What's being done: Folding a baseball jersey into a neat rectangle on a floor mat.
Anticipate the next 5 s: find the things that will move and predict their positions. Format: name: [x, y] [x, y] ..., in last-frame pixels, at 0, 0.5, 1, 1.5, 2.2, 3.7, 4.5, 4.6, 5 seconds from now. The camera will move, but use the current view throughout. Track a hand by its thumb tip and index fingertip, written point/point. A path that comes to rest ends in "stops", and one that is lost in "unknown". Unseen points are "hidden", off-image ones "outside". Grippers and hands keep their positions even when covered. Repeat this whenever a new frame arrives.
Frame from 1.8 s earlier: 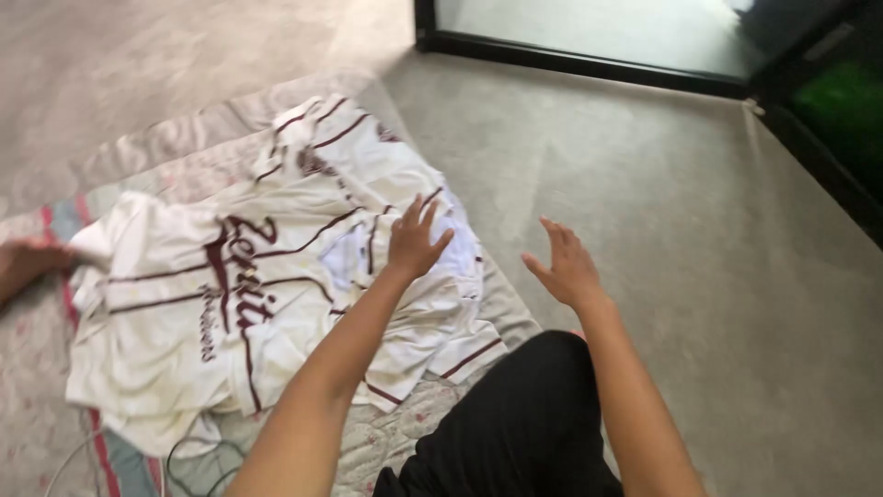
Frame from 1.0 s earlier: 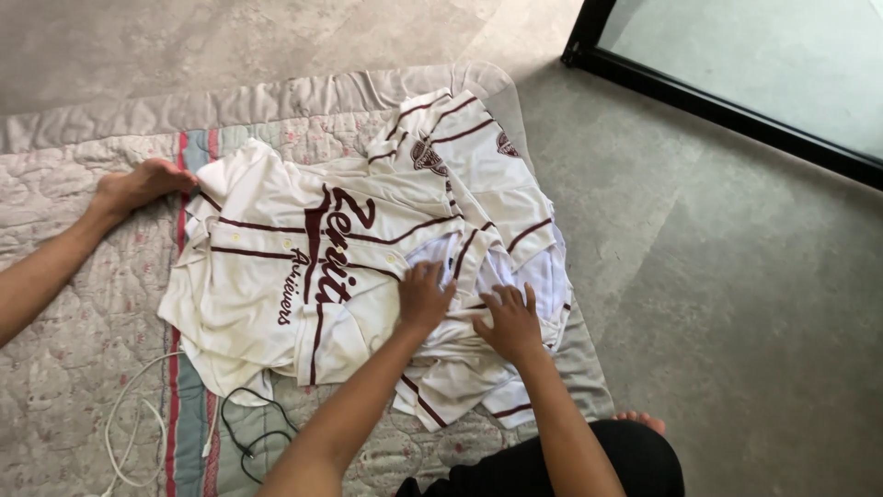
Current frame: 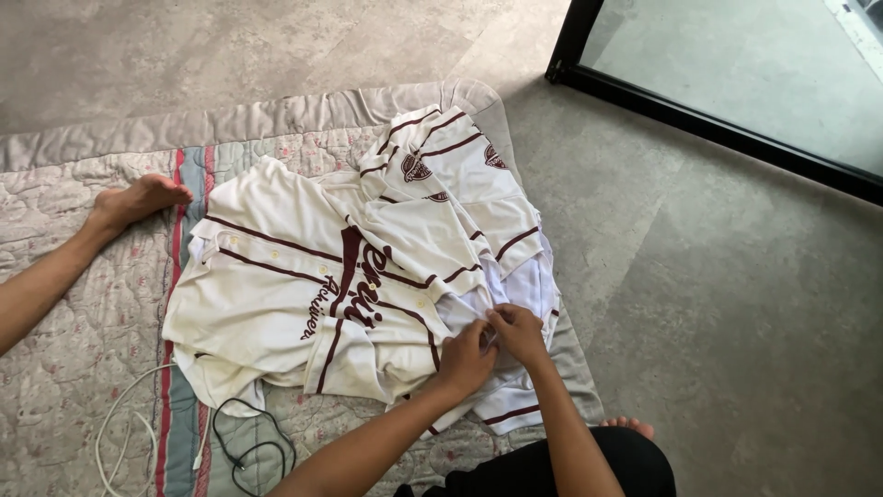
white baseball jersey with maroon lettering: [348, 276] [362, 280] [360, 301] [357, 291] [381, 316] outside outside outside outside
left hand: [496, 346]/[489, 333] [480, 335]/[474, 320] [514, 414]/[510, 389] [463, 328]/[477, 331] [419, 342]/[430, 357] [748, 426]/[701, 394] outside/[767, 470] outside/[778, 484] outside
right hand: [490, 315]/[490, 314] [521, 297]/[515, 298] [520, 306]/[515, 301] [506, 303]/[489, 316] [493, 327]/[502, 331] outside outside outside outside

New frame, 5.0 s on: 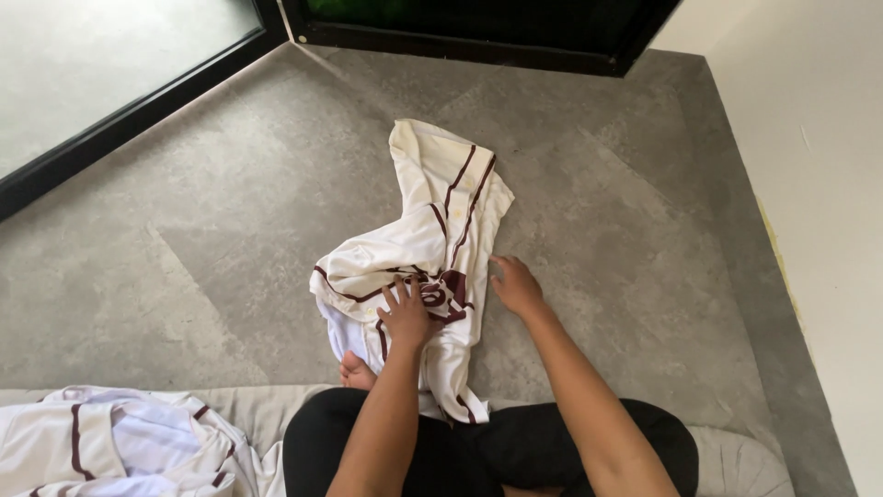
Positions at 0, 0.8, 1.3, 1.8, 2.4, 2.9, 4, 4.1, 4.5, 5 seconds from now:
white baseball jersey with maroon lettering: [435, 273] [465, 313] [461, 313] [454, 313] [455, 306] [458, 299] [461, 250] [460, 246] [468, 251] [469, 249]
left hand: [442, 327]/[412, 279] [443, 330]/[413, 274] [447, 328]/[422, 285] [409, 277]/[394, 262] [311, 225]/[314, 233] [412, 278]/[393, 248] [356, 283]/[332, 273] [345, 285]/[320, 289] [330, 299]/[321, 303] [428, 334]/[421, 310]
right hand: [493, 276]/[491, 257] [512, 361]/[520, 362] [462, 302]/[468, 296] [468, 249]/[481, 226] [561, 265]/[574, 249] [502, 282]/[531, 261] [469, 361]/[451, 321] [471, 364]/[458, 328] [494, 349]/[494, 342] [598, 343]/[606, 348]

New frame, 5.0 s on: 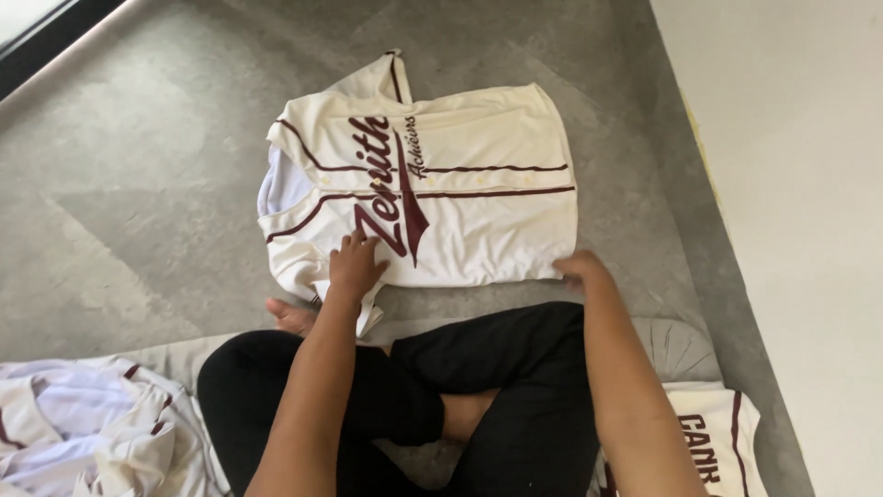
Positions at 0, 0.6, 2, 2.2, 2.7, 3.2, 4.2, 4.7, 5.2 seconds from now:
white baseball jersey with maroon lettering: [421, 182] [424, 189] [417, 197] [415, 178] [406, 171] [397, 170] [389, 175] stops
left hand: [384, 264]/[376, 243] [393, 277]/[375, 247] [376, 194]/[354, 171] [374, 171]/[352, 148] [299, 239]/[276, 223] [297, 276]/[286, 284] [313, 268]/[299, 264] [292, 256]/[280, 244] [334, 264]/[310, 228]
right hand: [555, 266]/[563, 272] [582, 275]/[583, 278] [489, 207]/[509, 180] [488, 190]/[507, 161] [409, 265]/[412, 251] [344, 325]/[353, 317] [356, 297]/[355, 299] [353, 297]/[355, 291] [378, 278]/[377, 273]

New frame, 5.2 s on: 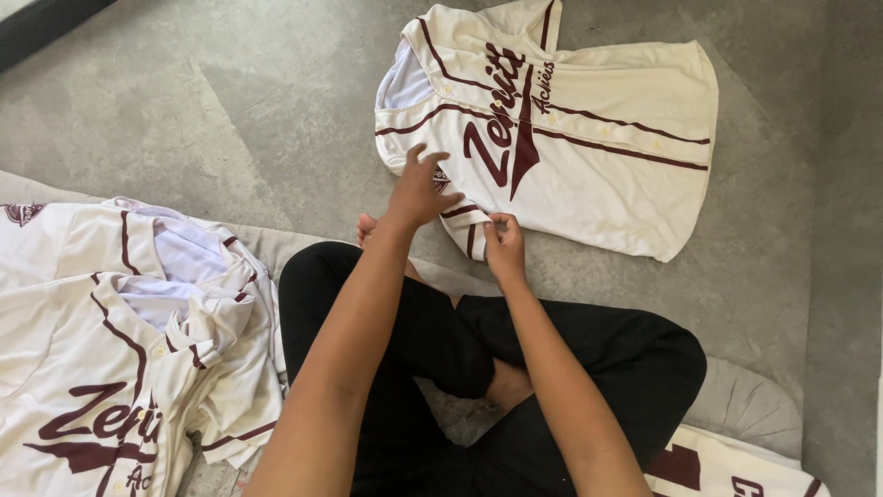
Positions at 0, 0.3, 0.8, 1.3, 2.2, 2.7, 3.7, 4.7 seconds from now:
white baseball jersey with maroon lettering: [538, 119] [538, 122] [549, 127] [560, 113] [556, 127] [547, 127] [543, 137] [546, 128]
left hand: [459, 199]/[446, 158] [455, 227]/[469, 206] [481, 219]/[469, 212] [591, 257]/[598, 232] [556, 230]/[560, 221] [477, 202]/[445, 174] [439, 199]/[434, 175] [497, 224]/[492, 210]
right hand: [489, 226]/[489, 221] [488, 225]/[490, 221] [651, 227]/[654, 225] [672, 252]/[673, 261] [678, 246]/[690, 236] [568, 252]/[568, 225] [575, 253]/[586, 241] [671, 259]/[678, 270]

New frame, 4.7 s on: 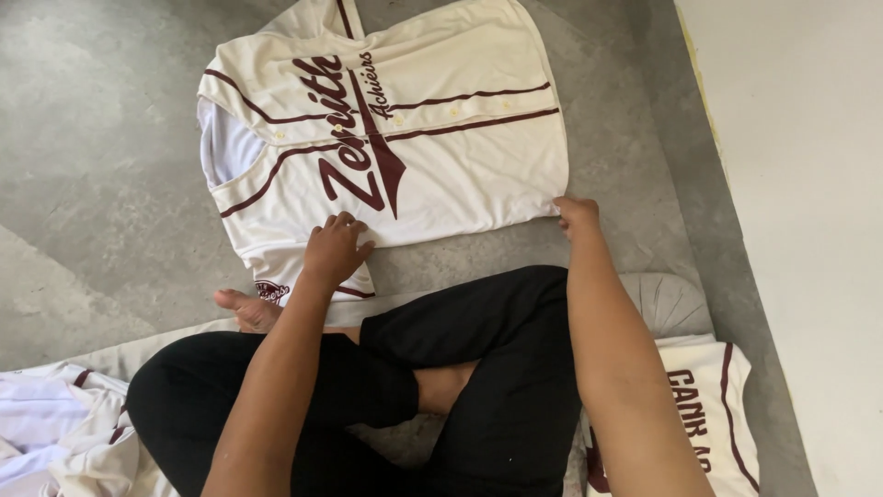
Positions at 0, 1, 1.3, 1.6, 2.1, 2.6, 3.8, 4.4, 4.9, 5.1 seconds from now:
white baseball jersey with maroon lettering: [386, 124] [383, 120] [376, 124] [370, 128] [370, 126] [365, 138] [386, 128] [390, 126] [386, 133] [393, 131]
left hand: [371, 243]/[363, 230] [479, 253]/[478, 221] [473, 255]/[469, 230] [376, 251]/[371, 237] [326, 295]/[302, 276] [300, 265]/[300, 256] [346, 265]/[334, 262] [348, 269]/[337, 263] [342, 283]/[329, 275] [331, 225]/[322, 217]
right hand: [556, 202]/[568, 208] [553, 195]/[554, 195] [559, 195]/[569, 192] [500, 178]/[498, 168] [340, 301]/[342, 275] [340, 273]/[343, 261] [557, 209]/[570, 207] [557, 206]/[560, 208] [570, 205]/[571, 204] [575, 178]/[583, 170]

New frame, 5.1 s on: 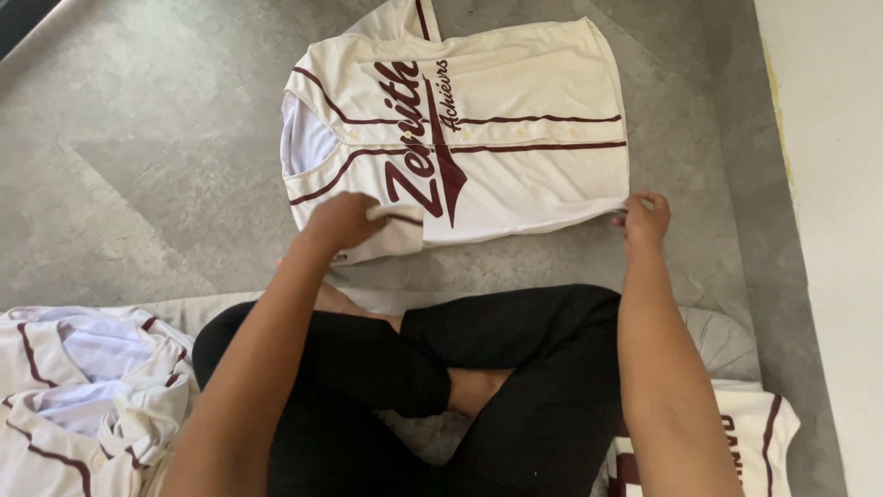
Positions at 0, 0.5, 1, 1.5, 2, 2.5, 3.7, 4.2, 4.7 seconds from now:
white baseball jersey with maroon lettering: [453, 137] [450, 131] [454, 124] [447, 135] [441, 151] [449, 143] [441, 147] [432, 141] [437, 139]
left hand: [385, 222]/[375, 213] [362, 126]/[352, 124] [346, 94]/[326, 82] [333, 183]/[316, 205] [319, 220]/[285, 212] [318, 218]/[297, 221] [291, 174]/[290, 176] [389, 202]/[383, 189] [417, 230]/[411, 222]
right hand: [629, 204]/[639, 197] [618, 160]/[619, 162] [617, 150]/[628, 148] [608, 167]/[617, 171] [605, 213]/[616, 213] [609, 207]/[638, 198] [623, 203]/[622, 209] [610, 229]/[621, 230] [624, 211]/[622, 219]

